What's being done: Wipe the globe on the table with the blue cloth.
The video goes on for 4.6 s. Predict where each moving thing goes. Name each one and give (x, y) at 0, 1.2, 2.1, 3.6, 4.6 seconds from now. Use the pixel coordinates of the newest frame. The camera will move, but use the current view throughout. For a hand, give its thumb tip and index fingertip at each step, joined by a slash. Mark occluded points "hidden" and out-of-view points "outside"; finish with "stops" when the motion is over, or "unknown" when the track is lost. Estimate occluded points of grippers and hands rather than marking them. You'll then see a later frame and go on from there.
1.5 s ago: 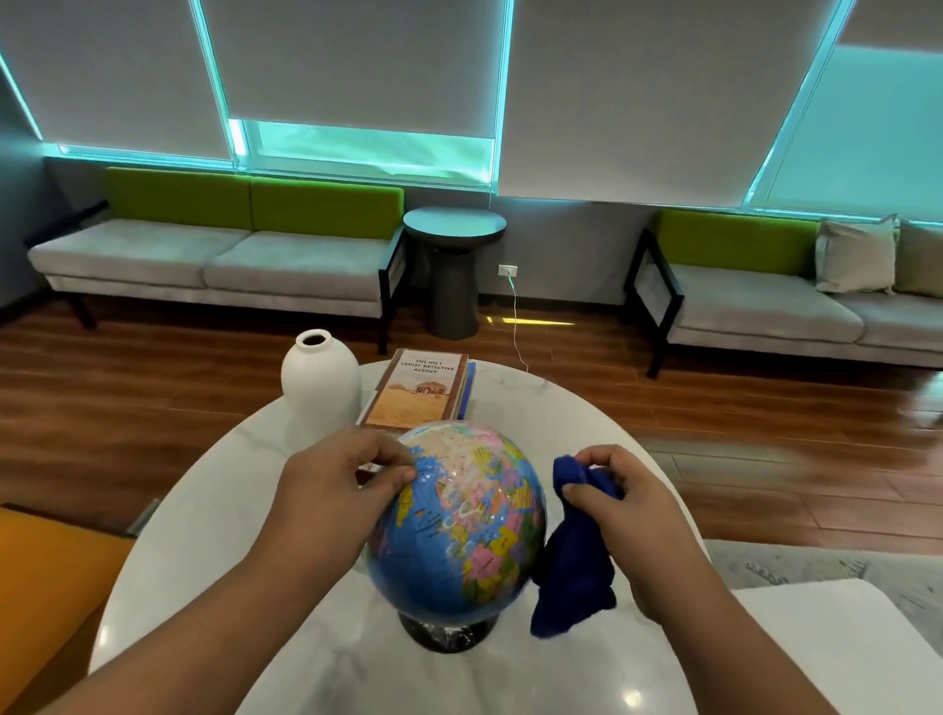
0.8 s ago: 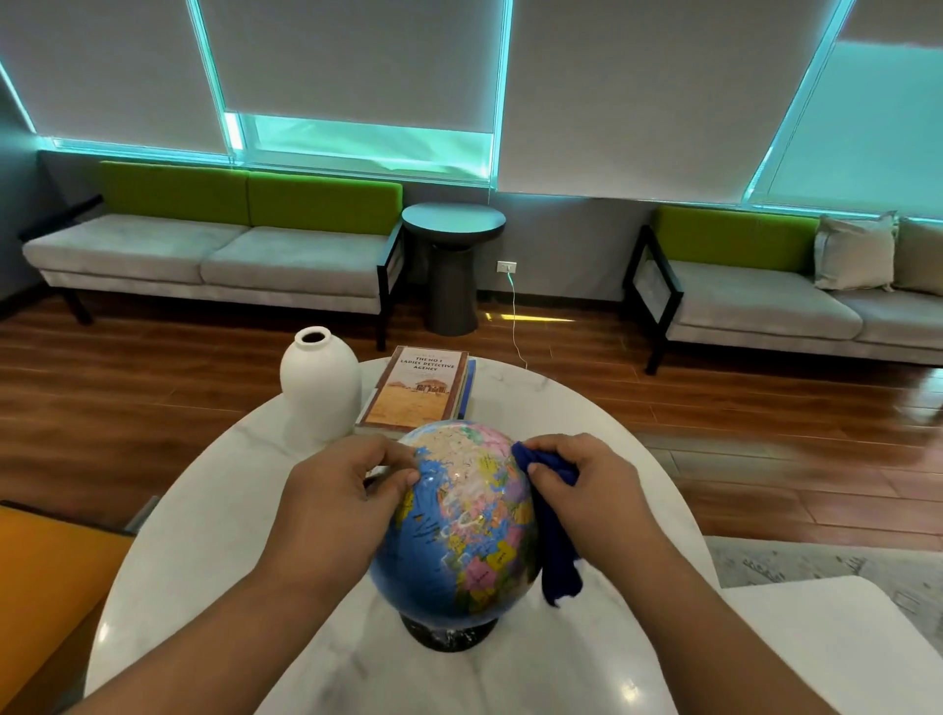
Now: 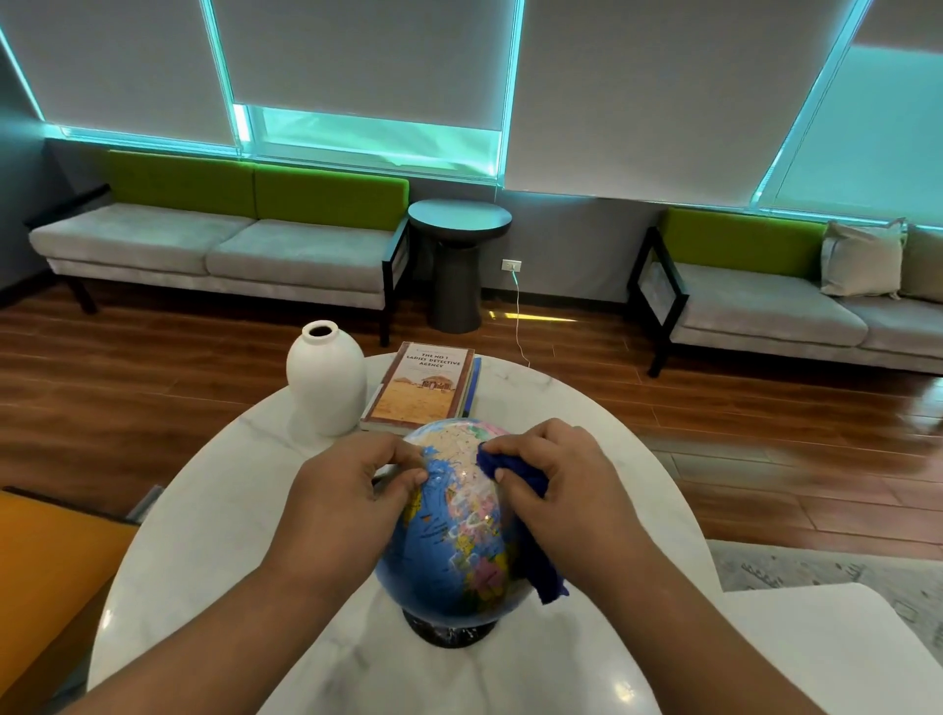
dark blue cloth: (533, 540) (527, 558) (555, 553) (525, 577) (527, 596)
right hand: (502, 464)/(482, 436) (488, 469)/(441, 440) (541, 467)/(490, 452) (509, 504)/(458, 476) (503, 524)/(457, 504)

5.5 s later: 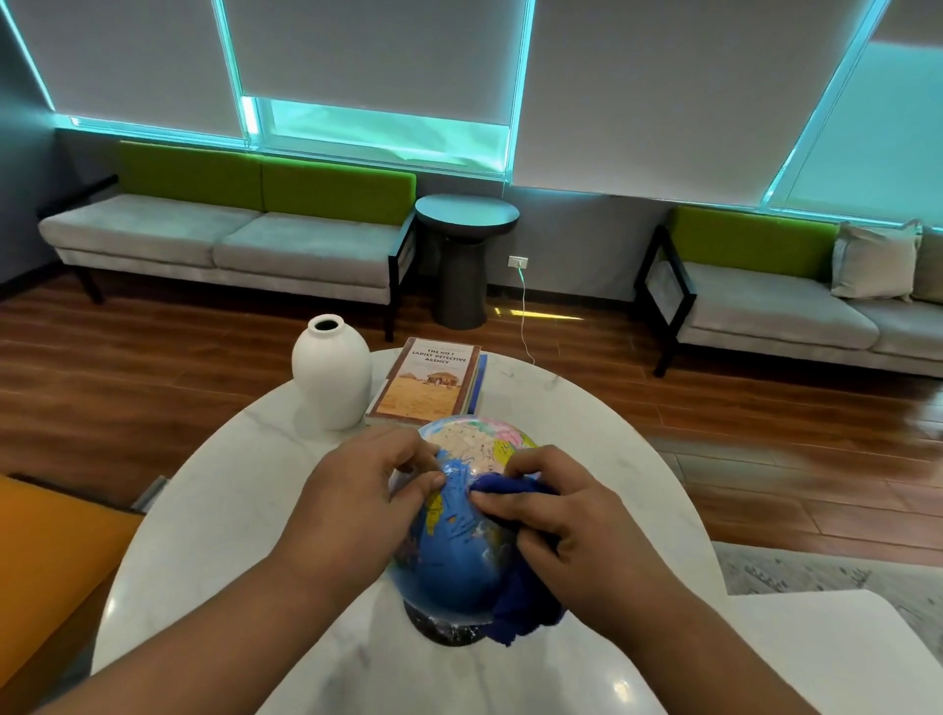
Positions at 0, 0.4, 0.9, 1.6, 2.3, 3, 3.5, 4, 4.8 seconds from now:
dark blue cloth: (520, 587) (542, 604) (552, 592) (539, 600) (505, 592) (525, 576) (531, 570) (513, 571) (492, 580)
right hand: (509, 518)/(459, 493) (546, 532)/(515, 490) (566, 522)/(552, 477) (548, 541)/(545, 483) (495, 515)/(471, 465) (501, 479)/(468, 454) (502, 472)/(470, 449) (493, 478)/(456, 452) (474, 527)/(446, 497)

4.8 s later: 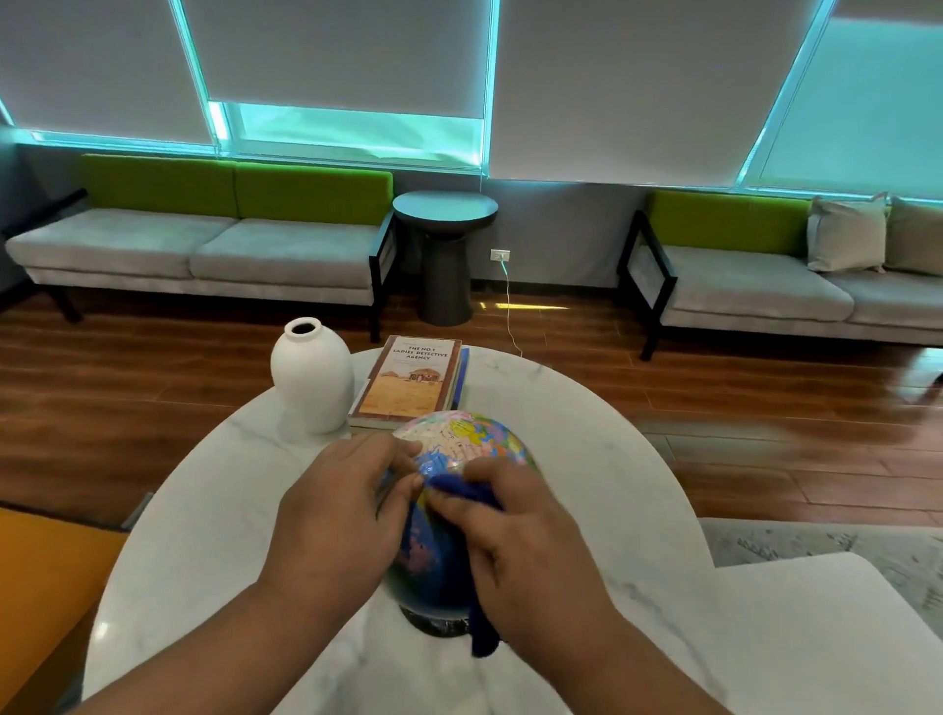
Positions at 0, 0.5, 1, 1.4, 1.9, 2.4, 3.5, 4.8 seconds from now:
dark blue cloth: (474, 568) (539, 577) (536, 550) (518, 564) (550, 620) (536, 558) (549, 539) (530, 562)
right hand: (454, 517)/(426, 489) (549, 478)/(533, 450) (535, 445)/(506, 420) (500, 449)/(475, 430) (559, 557)/(536, 541) (532, 492)/(515, 462) (547, 468)/(534, 450) (526, 449)/(509, 434)

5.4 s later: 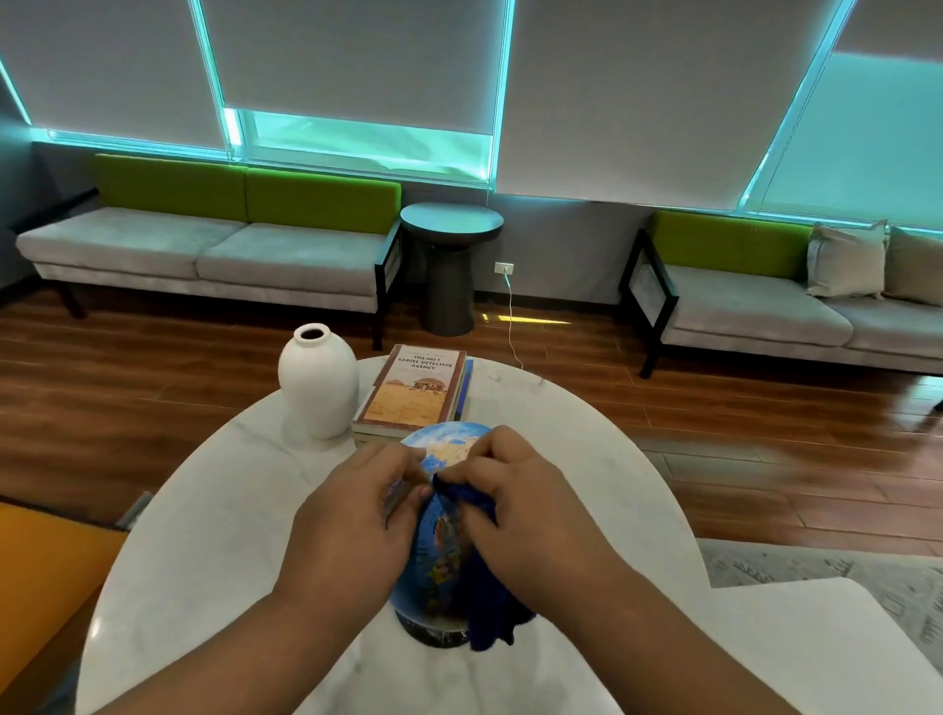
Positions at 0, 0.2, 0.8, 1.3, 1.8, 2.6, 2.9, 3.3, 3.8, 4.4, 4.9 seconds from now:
dark blue cloth: (485, 582) (503, 575) (494, 591) (515, 580) (492, 592) (478, 579) (519, 558) (505, 593) (548, 575) (517, 543) (552, 572)
left hand: (425, 484)/(429, 483) (427, 481)/(431, 480) (421, 477)/(431, 473) (421, 472)/(423, 472) (419, 471)/(421, 472) (420, 470)/(423, 464) (424, 469)/(423, 474) (428, 483)/(438, 468) (420, 483)/(421, 489) (420, 470)/(421, 466) (423, 475)/(425, 478)
right hand: (456, 481)/(430, 448) (473, 456)/(453, 427) (454, 493)/(415, 469) (509, 466)/(482, 439) (490, 499)/(466, 470) (458, 505)/(432, 468) (518, 441)/(492, 426) (468, 472)/(438, 450) (547, 504)/(531, 491) (503, 481)/(486, 464) (545, 492)/(527, 478)

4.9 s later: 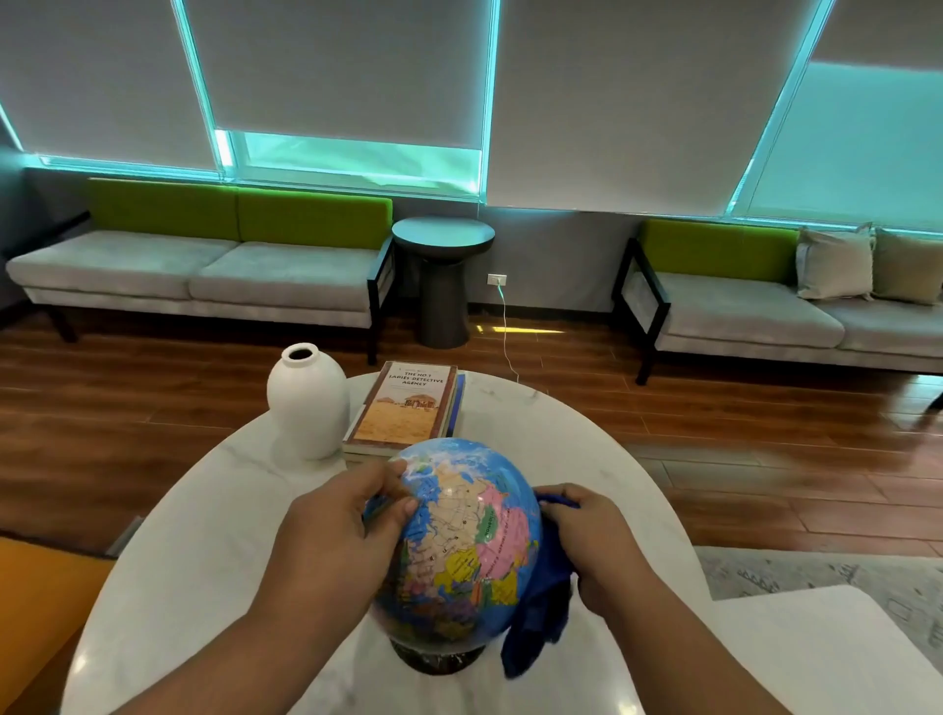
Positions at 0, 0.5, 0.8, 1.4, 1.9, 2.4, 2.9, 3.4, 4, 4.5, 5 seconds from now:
small world globe on a black stand: (454, 544) (445, 542) (444, 543) (444, 547) (434, 546) (438, 545) (442, 542) (452, 543) (450, 541) (444, 542) (439, 542)
dark blue cloth: (545, 593) (533, 588) (516, 578) (497, 598) (487, 606) (467, 641) (537, 582) (538, 596) (530, 566) (510, 564) (460, 479)
left hand: (409, 498)/(410, 502) (409, 497)/(410, 503) (408, 495)/(411, 490) (410, 498)/(416, 482) (402, 495)/(412, 471) (401, 496)/(410, 471) (406, 503)/(401, 497) (405, 503)/(406, 504) (405, 499)/(404, 503) (407, 497)/(404, 501) (408, 492)/(406, 494)
right hand: (536, 510)/(518, 496) (509, 474)/(489, 459) (501, 478)/(486, 465) (465, 476)/(445, 458) (429, 496)/(393, 471) (423, 566)/(384, 564) (538, 511)/(518, 491) (542, 516)/(523, 498) (520, 480)/(498, 467) (492, 483)/(467, 470) (453, 500)/(430, 471)

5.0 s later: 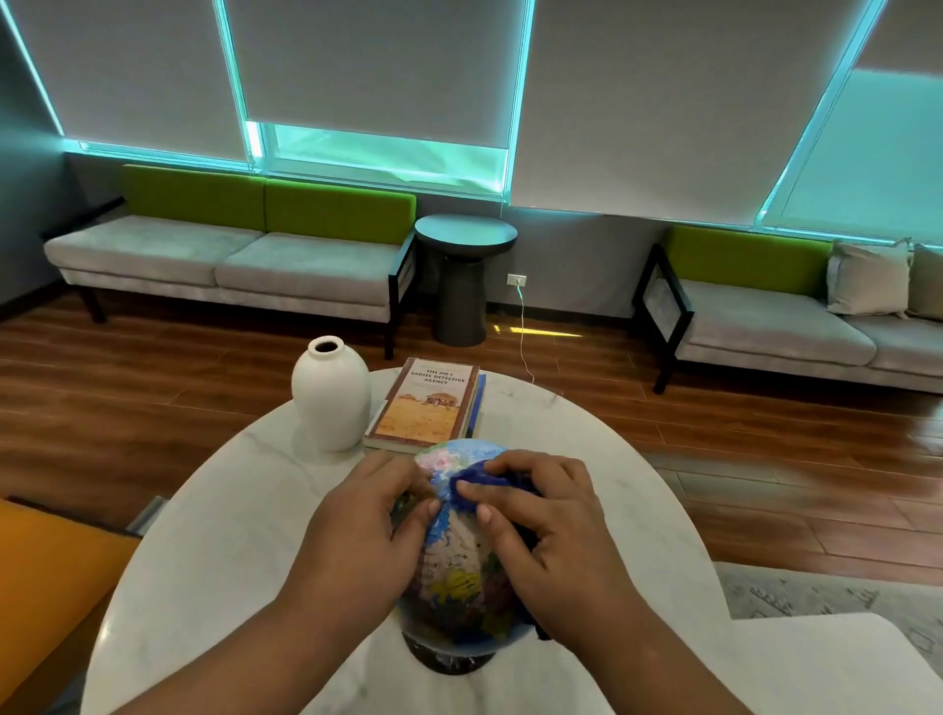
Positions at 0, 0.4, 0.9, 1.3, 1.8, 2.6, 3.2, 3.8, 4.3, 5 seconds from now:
small world globe on a black stand: (466, 547) (466, 550) (468, 550) (473, 553) (468, 551) (479, 558) (473, 553) (481, 558) (477, 557) (473, 553)
dark blue cloth: (489, 485) (476, 484) (515, 606) (509, 617) (509, 602) (562, 617) (557, 594) (572, 588) (572, 577) (551, 611)
left hand: (435, 494)/(435, 497) (436, 500)/(442, 501) (438, 506)/(441, 507) (439, 508)/(442, 508) (433, 499)/(434, 500) (437, 514)/(440, 516) (429, 508)/(430, 511) (440, 516)/(451, 517) (440, 514)/(447, 519) (439, 513)/(440, 520)
right hand: (483, 505)/(458, 475) (468, 516)/(445, 484) (502, 500)/(488, 480) (491, 520)/(477, 489) (493, 507)/(475, 487) (551, 517)/(540, 503) (549, 495)/(533, 470) (559, 490)/(534, 473) (552, 473)/(528, 459) (544, 496)/(527, 470)

